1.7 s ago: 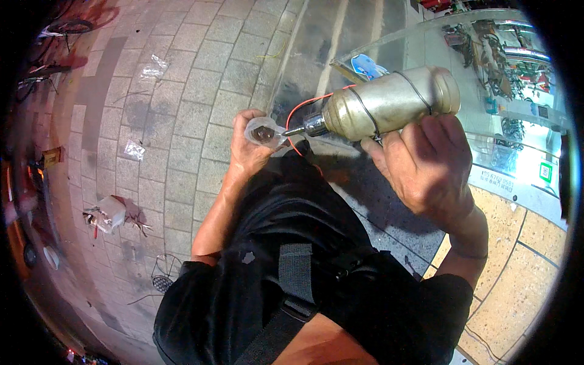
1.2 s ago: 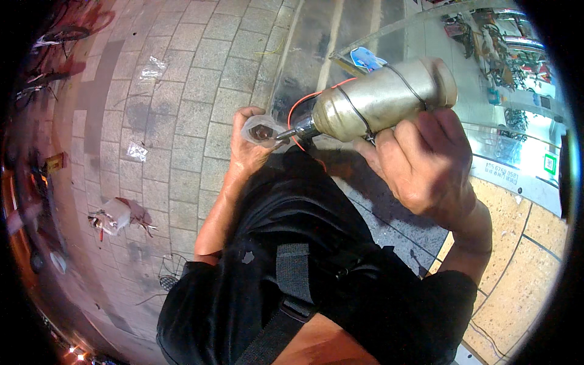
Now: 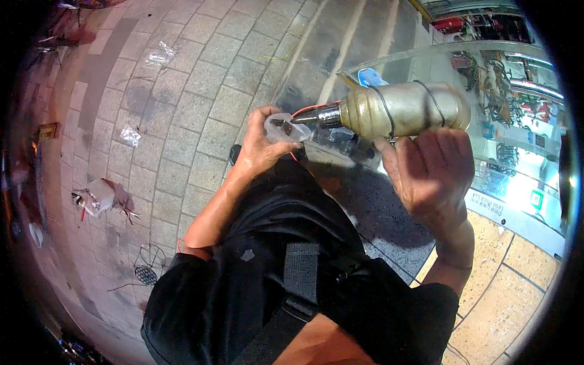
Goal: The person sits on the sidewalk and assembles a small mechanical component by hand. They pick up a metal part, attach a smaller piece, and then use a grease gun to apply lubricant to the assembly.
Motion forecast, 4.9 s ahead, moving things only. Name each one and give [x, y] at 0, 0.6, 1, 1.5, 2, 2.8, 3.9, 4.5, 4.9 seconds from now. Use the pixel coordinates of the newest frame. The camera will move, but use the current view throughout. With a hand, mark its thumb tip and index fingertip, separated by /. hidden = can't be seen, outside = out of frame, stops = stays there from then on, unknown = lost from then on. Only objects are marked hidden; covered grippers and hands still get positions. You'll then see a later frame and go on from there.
oil bottle with spout and wire handle: [394, 110] [399, 113] [399, 114] [401, 113] [386, 113] [359, 110] [354, 111] stops
clear plastic bag with metal part: [287, 129] [280, 131] [279, 132] [280, 131] [281, 128] [254, 94] [267, 97] [269, 102] [272, 106]
left hand: [295, 145]/[276, 113] [297, 148]/[278, 113] [299, 149]/[278, 113] [297, 148]/[277, 113] [296, 146]/[280, 111] [229, 79]/[255, 66] [247, 79]/[271, 72] [245, 82]/[267, 82] [271, 100]/[268, 83]
right hand: [384, 146]/[411, 160] [393, 159]/[408, 147] [394, 160]/[408, 142] [388, 156]/[414, 165] [385, 147]/[398, 150] [383, 121]/[373, 140] [374, 124]/[367, 140] stops

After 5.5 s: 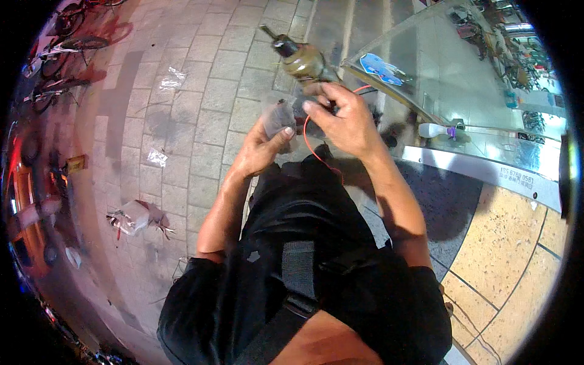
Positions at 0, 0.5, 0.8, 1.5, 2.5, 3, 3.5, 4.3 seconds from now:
oil bottle with spout and wire handle: [307, 66] [299, 65] [313, 50] [321, 57] [395, 93] [396, 89] [398, 88] [401, 90]
clear plastic bag with metal part: [283, 116] [289, 115] [279, 104] [281, 104] [298, 102] [296, 102] [304, 103] [306, 103]
left hand: [289, 131]/[286, 109] [286, 141]/[282, 117] [253, 121]/[252, 101] [253, 109]/[260, 92] [254, 103]/[284, 96] [259, 105]/[289, 96] [266, 106]/[292, 100] [266, 105]/[292, 99]
right hand: [311, 106]/[311, 96] [310, 95]/[312, 94] [317, 84]/[317, 84] [332, 84]/[329, 86] [395, 134]/[402, 122] [397, 134]/[405, 123] [398, 135]/[406, 123] [400, 134]/[409, 127]

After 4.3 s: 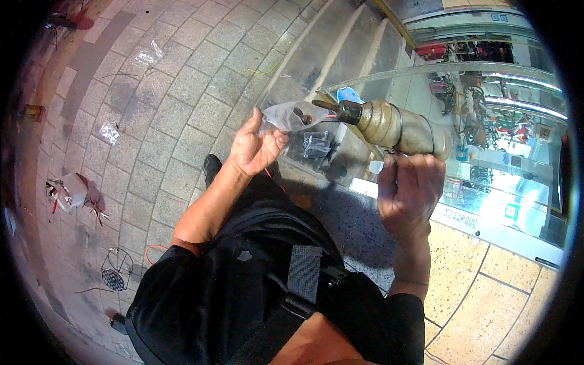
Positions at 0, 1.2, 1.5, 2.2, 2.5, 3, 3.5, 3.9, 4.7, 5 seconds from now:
oil bottle with spout and wire handle: [396, 128] [393, 123] [393, 121] [391, 119] [390, 119] [387, 117] [388, 120] [393, 121] [344, 155] [341, 162]
clear plastic bag with metal part: [293, 116] [290, 114] [290, 113] [291, 112] [290, 112] [289, 112] [293, 113] [300, 114] [292, 131] [297, 141]
left hand: [254, 107]/[281, 109] [254, 107]/[279, 108] [254, 106]/[280, 106] [254, 104]/[281, 104] [254, 103]/[280, 105] [252, 102]/[280, 103] [259, 101]/[287, 104] [267, 100]/[293, 103] [268, 116]/[288, 127] [286, 122]/[302, 132]
right hand: [385, 162]/[395, 158] [385, 156]/[394, 156] [385, 155]/[394, 154] [384, 151]/[392, 149] [383, 151]/[392, 147] [380, 151]/[389, 146] [379, 153]/[387, 144] [386, 153]/[392, 144] [352, 170]/[346, 175] [341, 177]/[339, 179]

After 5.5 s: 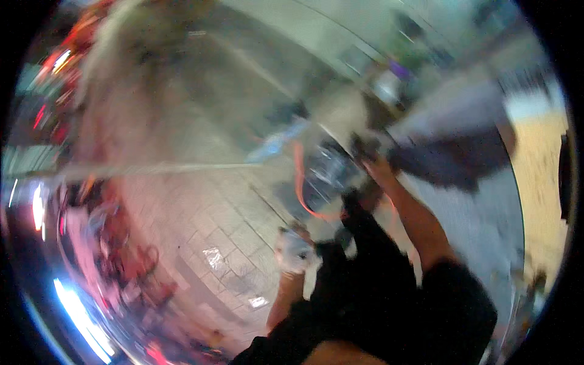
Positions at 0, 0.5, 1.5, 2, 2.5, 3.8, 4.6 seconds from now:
oil bottle with spout and wire handle: [365, 148] [378, 103] [370, 99] [366, 99] [371, 106] [383, 92] [391, 94]
clear plastic bag with metal part: [297, 250] [306, 236] [319, 239] [332, 238] stops
left hand: [279, 234]/[294, 227] [289, 211]/[305, 211] [298, 226]/[312, 219] [306, 223]/[319, 219] stops
right hand: [365, 160]/[364, 158] [369, 109]/[373, 108] [366, 111]/[371, 110] [360, 113]/[366, 113] [365, 121]/[365, 123] [385, 104]/[385, 103] [380, 99]/[397, 97]

